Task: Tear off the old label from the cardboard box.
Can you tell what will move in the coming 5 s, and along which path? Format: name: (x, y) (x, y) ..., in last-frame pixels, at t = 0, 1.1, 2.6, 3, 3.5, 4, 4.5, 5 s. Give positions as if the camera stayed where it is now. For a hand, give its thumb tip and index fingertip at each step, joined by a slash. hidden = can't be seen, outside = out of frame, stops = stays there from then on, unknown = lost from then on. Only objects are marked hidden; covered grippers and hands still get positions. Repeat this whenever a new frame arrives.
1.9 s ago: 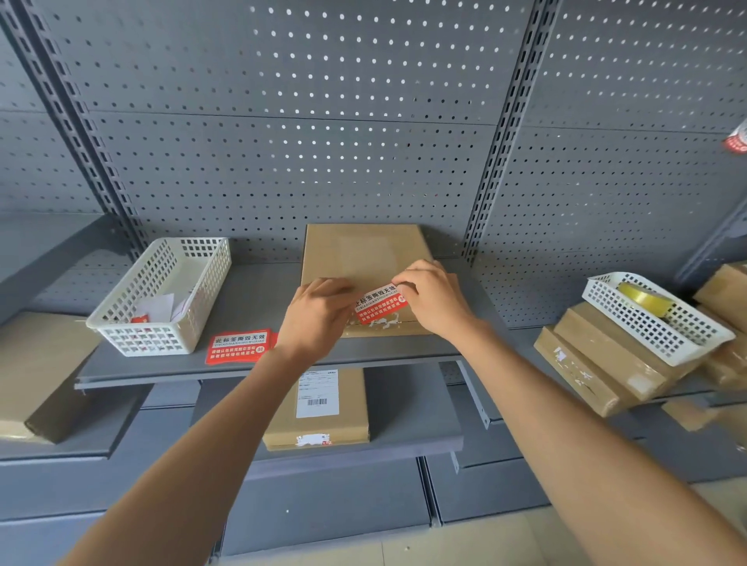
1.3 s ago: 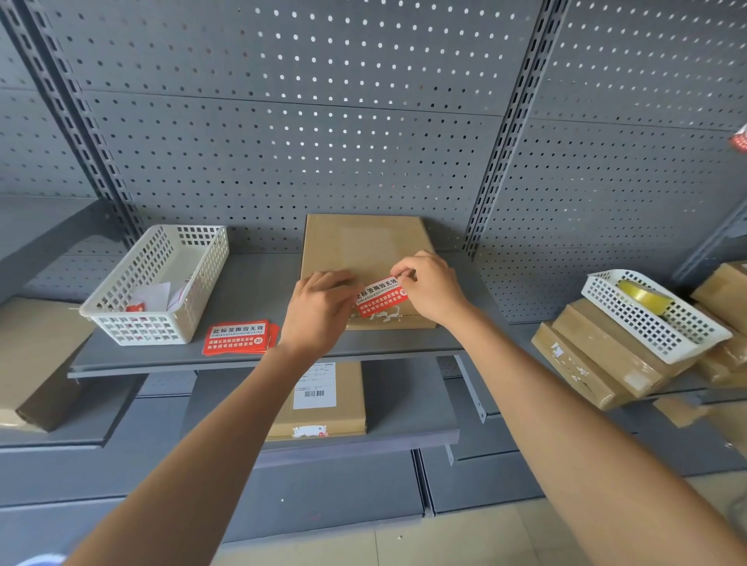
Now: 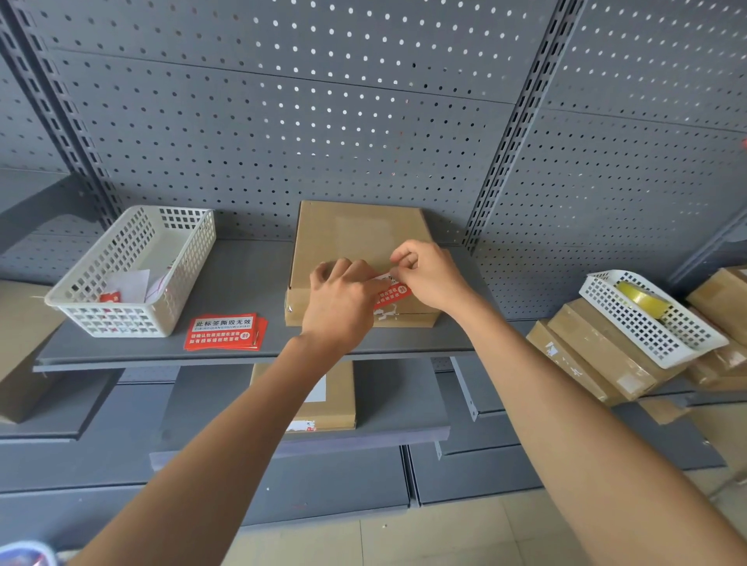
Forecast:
left hand: (362, 302)/(381, 287) (361, 301)/(377, 282) (378, 303)/(371, 294) (383, 300)/(371, 288) (385, 270)/(388, 270) (382, 266)/(385, 271) (390, 271)/(387, 265) (382, 266)/(384, 270)
right hand: (392, 272)/(388, 266) (387, 273)/(389, 272) (406, 276)/(401, 281) (409, 274)/(409, 278) (398, 278)/(394, 281) (398, 284)/(400, 287) (398, 279)/(401, 287) (397, 293)/(406, 292)

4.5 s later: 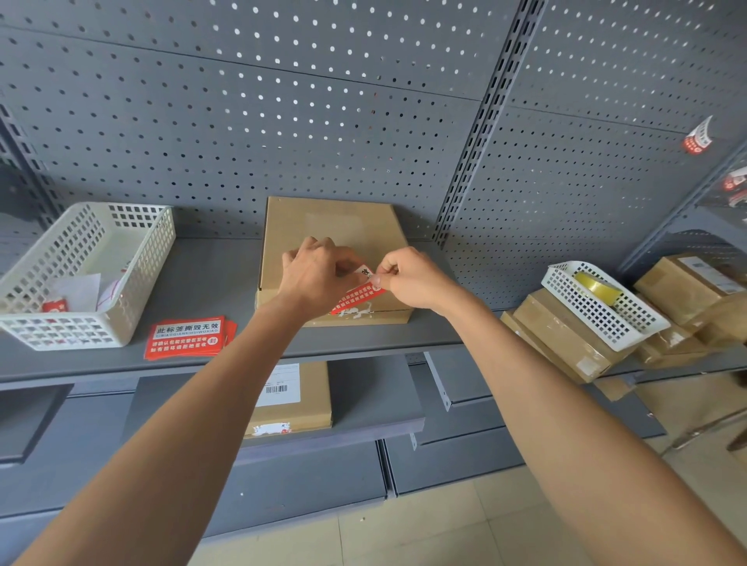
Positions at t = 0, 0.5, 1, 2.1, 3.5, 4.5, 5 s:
red and white label: (357, 293) (355, 293) (356, 292) (355, 294) (354, 294) (340, 268) (353, 266)
left hand: (363, 269)/(361, 263) (355, 264)/(357, 268) (358, 263)/(358, 267) (362, 270)/(363, 274) (365, 274)/(370, 276) (340, 250)/(336, 251) (348, 253)/(347, 249)
right hand: (372, 277)/(375, 284) (371, 291)/(380, 289) (382, 294)/(388, 289) (380, 294)/(385, 293) (378, 296)/(384, 295) (378, 294)/(382, 288) (368, 267)/(365, 268)

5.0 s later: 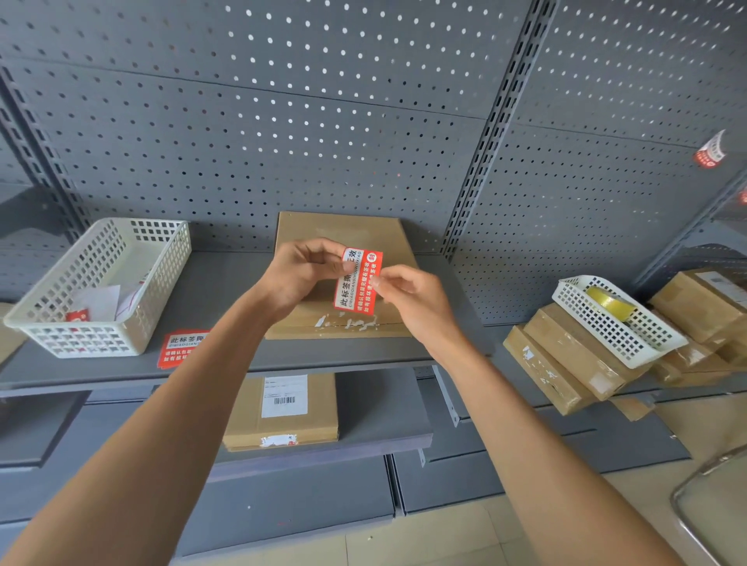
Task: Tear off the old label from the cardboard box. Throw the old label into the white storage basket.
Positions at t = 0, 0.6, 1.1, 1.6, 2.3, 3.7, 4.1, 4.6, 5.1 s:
red and white label: (358, 280) (411, 292) (432, 312) (430, 328) (357, 303) (108, 307) hidden hidden hidden
left hand: (353, 268)/(353, 263) (396, 285)/(370, 269) (415, 309)/(420, 288) (416, 315)/(418, 313) (350, 305)/(348, 301) (75, 278)/(82, 286) (112, 283)/(117, 286) (142, 294)/(148, 304) (178, 324)/(181, 320)
right hand: (373, 281)/(370, 282) (429, 283)/(421, 294) (456, 304)/(462, 301) (454, 312)/(454, 317) (377, 282)/(375, 290) (126, 269)/(119, 266) (178, 335)/(182, 309) (188, 365)/(193, 343) (200, 322)/(212, 332)

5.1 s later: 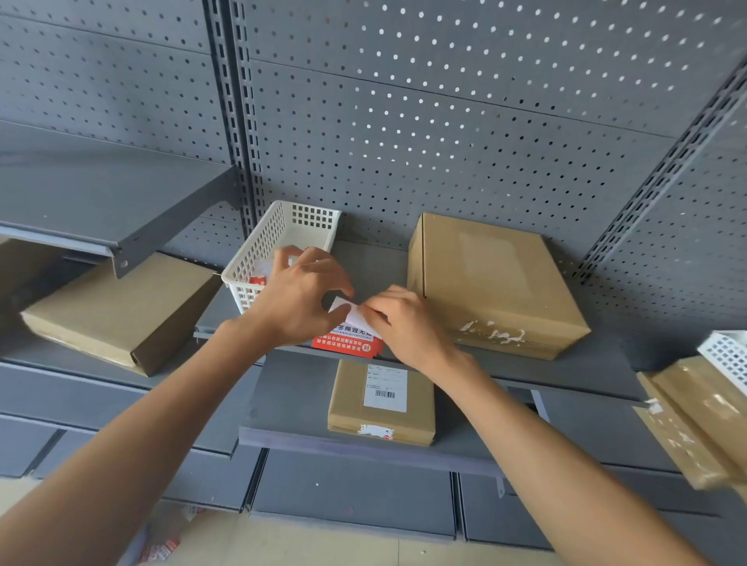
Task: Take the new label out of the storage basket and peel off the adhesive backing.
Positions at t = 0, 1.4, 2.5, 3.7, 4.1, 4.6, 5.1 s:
red and white label: (353, 317) (508, 206) (540, 237) (602, 252) (589, 251) (558, 250) (542, 249)
left hand: (346, 305)/(347, 301) (488, 212)/(488, 231) (516, 241)/(525, 260) (586, 275)/(592, 280) (570, 271)/(574, 279) (546, 266)/(552, 272) (526, 262)/(536, 268)
right hand: (362, 306)/(367, 317) (562, 240)/(550, 240) (582, 266)/(571, 273) (593, 279)/(594, 286) (577, 282)/(578, 288) (571, 276)/(567, 281) (571, 266)/(567, 273)

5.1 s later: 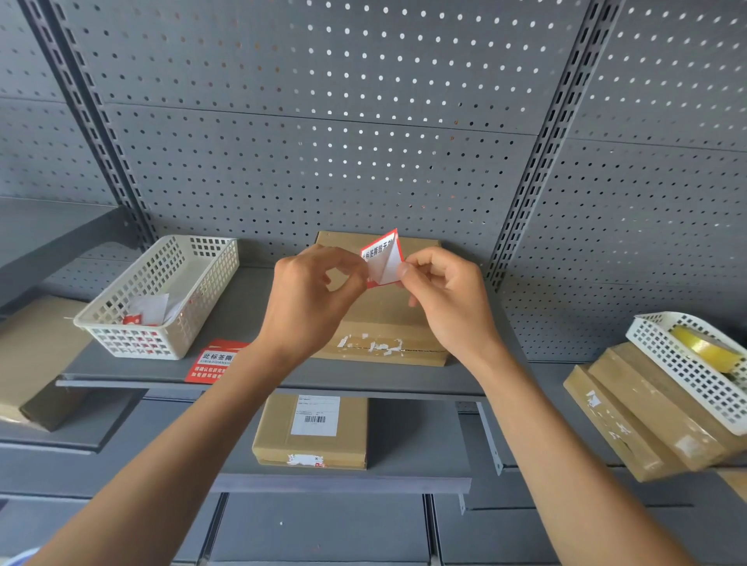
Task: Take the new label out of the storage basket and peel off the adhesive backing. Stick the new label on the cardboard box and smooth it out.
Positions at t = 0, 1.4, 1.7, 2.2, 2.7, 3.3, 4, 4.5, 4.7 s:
red and white label: (376, 257) (336, 228) (331, 229) (219, 216) (1, 240) (69, 259) (262, 245) (355, 275) (364, 287)
white backing paper with red border: (391, 264) (442, 236) (438, 233) (330, 217) (137, 266) (173, 298) stops
left hand: (356, 271)/(365, 277) (307, 238)/(326, 244) (301, 239)/(319, 245) (190, 224)/(211, 234) outside (40, 261)/(60, 264) (273, 265)/(279, 273) (318, 261)/(318, 267) (328, 273)/(330, 282)
right hand: (405, 271)/(401, 278) (479, 250)/(474, 252) (474, 247)/(468, 250) (361, 226)/(354, 233) (163, 256)/(154, 263) (187, 244)/(184, 253) (293, 248)/(288, 268) (389, 279)/(381, 295) (396, 292)/(388, 307)

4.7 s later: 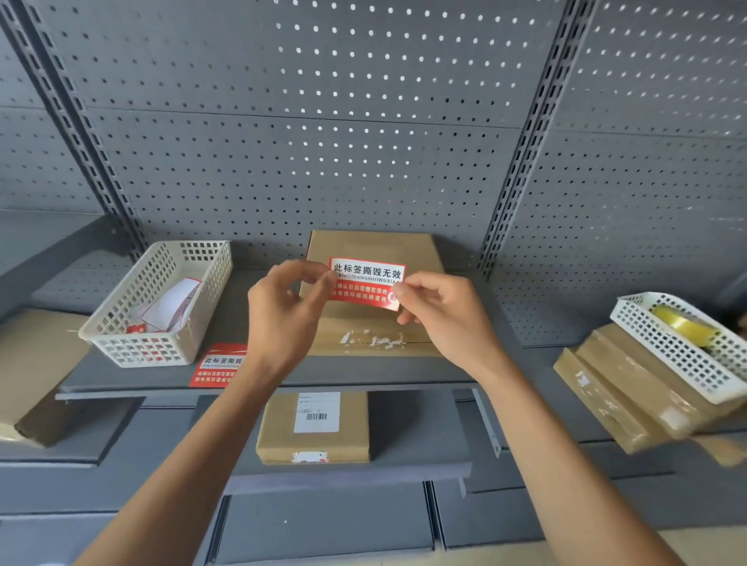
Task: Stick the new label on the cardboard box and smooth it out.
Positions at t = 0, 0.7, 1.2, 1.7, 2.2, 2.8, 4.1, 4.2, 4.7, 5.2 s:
red and white label: (366, 284) (382, 339) (379, 347) (385, 312) (385, 272) (381, 263) stops
left hand: (330, 272)/(333, 280) (352, 334)/(352, 336) (355, 342)/(355, 345) (356, 306)/(358, 314) (355, 262)/(353, 285) (350, 247)/(355, 264) (355, 245)/(351, 260) (355, 247)/(350, 261) (350, 245)/(343, 255) (373, 243)/(338, 249)
right hand: (398, 286)/(391, 301) (407, 341)/(405, 341) (405, 349)/(400, 342) (408, 315)/(406, 324) (411, 272)/(411, 285) (407, 262)/(410, 278) (407, 259)/(414, 276) (406, 261)/(419, 274) (422, 248)/(440, 226) (388, 239)/(431, 226)

